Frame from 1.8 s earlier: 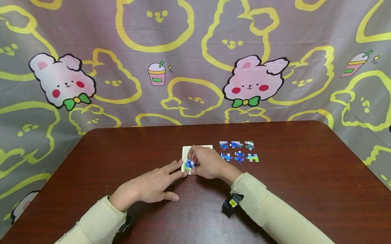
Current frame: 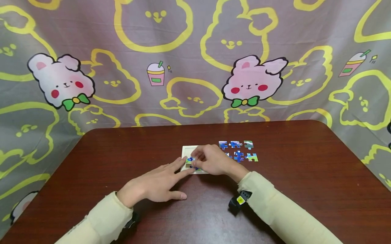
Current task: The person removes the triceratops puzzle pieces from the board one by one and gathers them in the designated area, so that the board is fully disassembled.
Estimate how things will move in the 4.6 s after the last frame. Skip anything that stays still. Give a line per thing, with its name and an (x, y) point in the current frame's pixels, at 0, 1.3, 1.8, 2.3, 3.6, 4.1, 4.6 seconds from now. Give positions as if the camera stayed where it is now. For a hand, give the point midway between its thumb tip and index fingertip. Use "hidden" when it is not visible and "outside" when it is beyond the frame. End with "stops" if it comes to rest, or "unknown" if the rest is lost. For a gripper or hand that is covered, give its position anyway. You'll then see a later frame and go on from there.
blue and green corner puzzle piece: (190, 161) (226, 169) (226, 169) (225, 169) hidden hidden hidden
right hand: (191, 161) (228, 170) (228, 170) (228, 171) (203, 166) (194, 169) (195, 169)

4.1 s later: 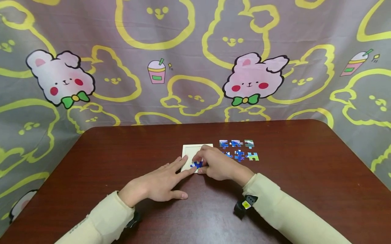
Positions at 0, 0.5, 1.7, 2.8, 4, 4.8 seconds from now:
mostly dark blue edge puzzle piece: (197, 165) (197, 165) (197, 164) (198, 163) (199, 161) (205, 152)
right hand: (195, 168) (196, 167) (196, 167) (196, 165) (196, 164) (204, 154)

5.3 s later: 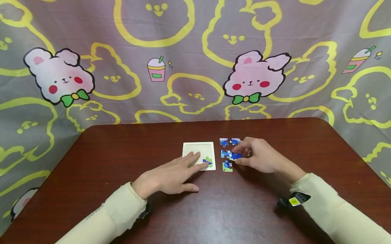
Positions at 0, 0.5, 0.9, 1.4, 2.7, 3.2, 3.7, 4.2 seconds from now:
mostly dark blue edge puzzle piece: (235, 156) (243, 167) stops
right hand: (234, 158) (241, 170) (240, 168) (228, 161) (208, 164) (209, 165) (208, 163) (212, 162)

